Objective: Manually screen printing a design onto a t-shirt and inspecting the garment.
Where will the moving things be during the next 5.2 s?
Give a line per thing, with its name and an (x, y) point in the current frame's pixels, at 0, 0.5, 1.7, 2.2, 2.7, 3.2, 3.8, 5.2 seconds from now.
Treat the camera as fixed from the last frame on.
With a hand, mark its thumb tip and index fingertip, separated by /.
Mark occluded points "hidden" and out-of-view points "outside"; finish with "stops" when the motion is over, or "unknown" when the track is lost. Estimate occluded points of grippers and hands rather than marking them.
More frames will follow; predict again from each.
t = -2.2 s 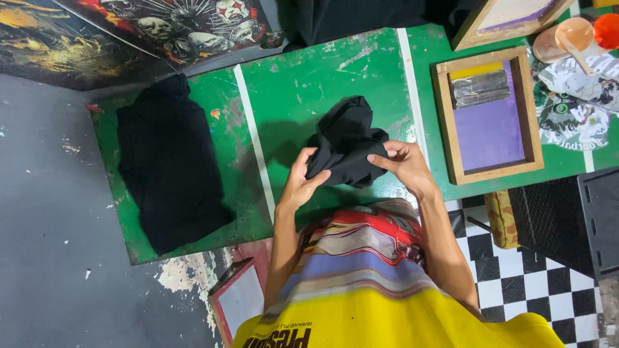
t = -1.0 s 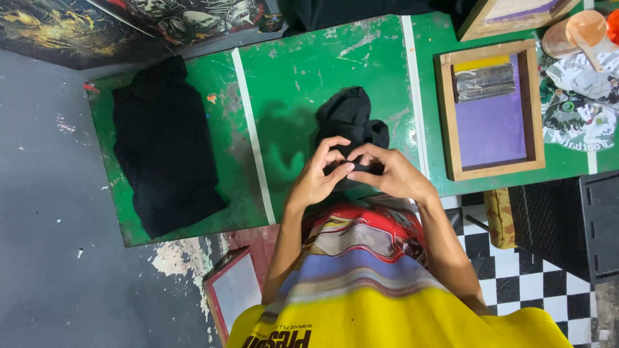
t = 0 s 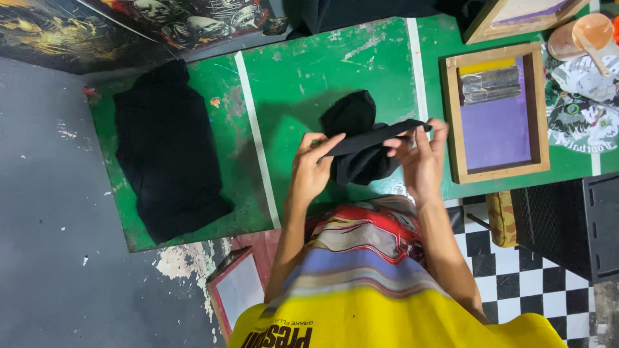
crumpled black t-shirt: (362, 138) (357, 132) (357, 133) (352, 143) (348, 143) (363, 135) (371, 136) (364, 143)
left hand: (329, 152)/(342, 138) (365, 169)/(366, 159) (354, 152)/(360, 148) (315, 133)/(328, 126) (321, 150)/(306, 119) (338, 165)/(344, 142) (327, 149)/(324, 157) (335, 152)/(337, 152)
right hand: (422, 128)/(427, 125) (375, 150)/(394, 129) (367, 150)/(381, 110) (355, 166)/(355, 159) (370, 142)/(371, 148) (337, 157)/(332, 135) (414, 114)/(420, 99) (381, 125)/(382, 121)

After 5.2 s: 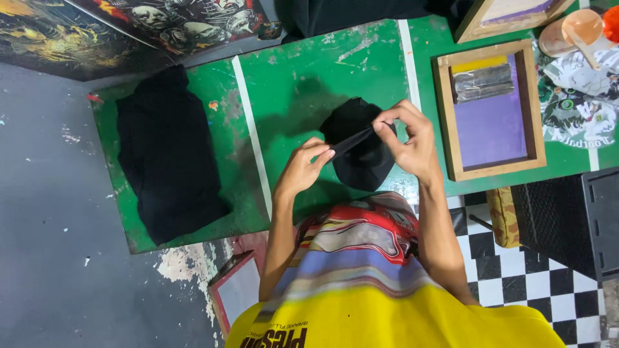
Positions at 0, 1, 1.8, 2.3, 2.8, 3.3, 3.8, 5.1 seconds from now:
crumpled black t-shirt: (359, 143) (358, 149) (351, 148) (354, 159) (351, 156) (351, 160) (348, 164) (352, 171)
left hand: (331, 153)/(333, 153) (348, 156)/(342, 148) (348, 159)/(341, 148) (343, 169)/(342, 158) (336, 168)/(332, 171) (316, 171)/(314, 179) (335, 178)/(334, 181) (347, 177)/(343, 181)
right hand: (374, 125)/(375, 121) (365, 144)/(362, 143) (352, 153)/(346, 134) (351, 153)/(346, 146) (369, 160)/(368, 131) (383, 139)/(384, 133) (350, 173)/(350, 171) (351, 187)/(347, 157)

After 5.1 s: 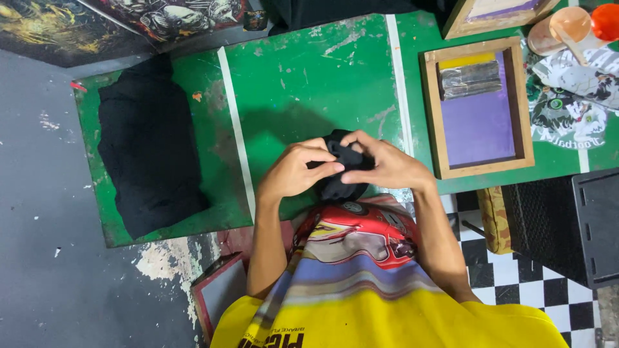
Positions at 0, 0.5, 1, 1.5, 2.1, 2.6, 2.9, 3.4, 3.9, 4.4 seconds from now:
crumpled black t-shirt: (345, 162) (350, 160) (340, 164) (339, 166) (367, 146) (360, 105) (352, 141) (362, 149) (358, 107) (363, 108)
left hand: (340, 168)/(336, 173) (298, 162)/(301, 161) (327, 157)/(328, 158) (329, 141)/(330, 139) (334, 150)/(333, 148) (333, 127)/(304, 109) (333, 133)/(332, 137) (324, 129)/(364, 129) (295, 128)/(292, 119) (317, 156)/(311, 149)
right hand: (344, 179)/(341, 149) (415, 110)/(419, 103) (330, 162)/(322, 143) (339, 161)/(342, 162) (378, 133)/(379, 107) (408, 16)/(413, 26) (369, 101)/(388, 88) (394, 121)/(361, 127) (354, 109)/(358, 113) (363, 147)/(356, 152)

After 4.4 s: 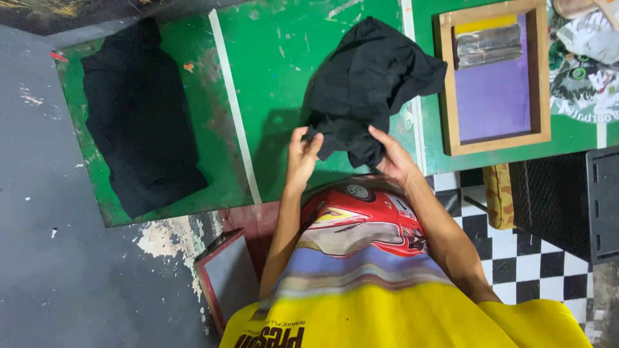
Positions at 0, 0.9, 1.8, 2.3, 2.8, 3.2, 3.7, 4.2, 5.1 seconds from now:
crumpled black t-shirt: (369, 85) (367, 85) (366, 89) (364, 87) (364, 96) (375, 91) (376, 104) stops
left hand: (318, 137)/(312, 129) (316, 139)/(315, 147) (317, 135)/(297, 122) (302, 132)/(282, 122) (291, 145)/(299, 135) (306, 156)/(320, 148) (304, 131)/(304, 130) (330, 132)/(339, 141) (341, 148)/(322, 122)
right hand: (367, 128)/(360, 132) (331, 133)/(353, 128) (342, 142)/(349, 142) (353, 154)/(360, 136) (385, 152)/(381, 136) (369, 163)/(372, 157) (351, 143)/(351, 136) (328, 149)/(341, 123) (342, 143)/(358, 109)

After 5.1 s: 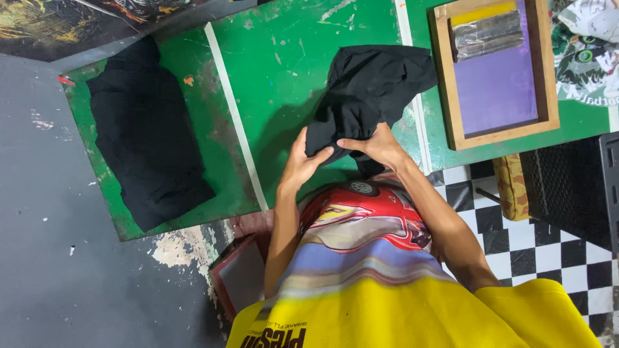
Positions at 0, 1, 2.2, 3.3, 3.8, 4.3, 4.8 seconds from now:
left hand: (336, 149)/(315, 124) (325, 150)/(310, 137) (341, 140)/(345, 137) (316, 136)/(317, 133) (360, 137)/(365, 130) (316, 141)/(314, 137) (318, 114)/(313, 112)
right hand: (335, 144)/(349, 109) (362, 123)/(362, 121) (351, 149)/(348, 144) (407, 92)/(402, 89) (368, 118)/(385, 97) (383, 109)/(384, 103) (356, 143)/(354, 112)

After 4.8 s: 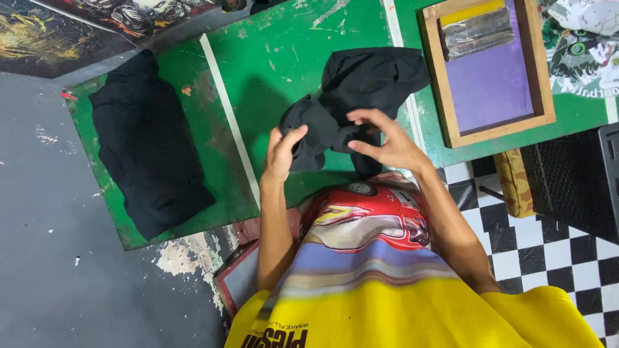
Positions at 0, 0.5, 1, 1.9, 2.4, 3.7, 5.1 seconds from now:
crumpled black t-shirt: (356, 104) (348, 107) (348, 137) (343, 120) (350, 117) (352, 115) (348, 122)
left hand: (313, 117)/(308, 116) (275, 119)/(270, 113) (334, 131)/(332, 125) (287, 128)/(248, 113) (340, 150)/(333, 140) (304, 118)/(294, 103) (289, 117)/(287, 113)
right hand: (351, 145)/(349, 114) (355, 127)/(351, 126) (368, 89)/(358, 68) (407, 89)/(401, 85) (415, 86)/(419, 69) (430, 67)/(430, 65) (352, 144)/(352, 148)

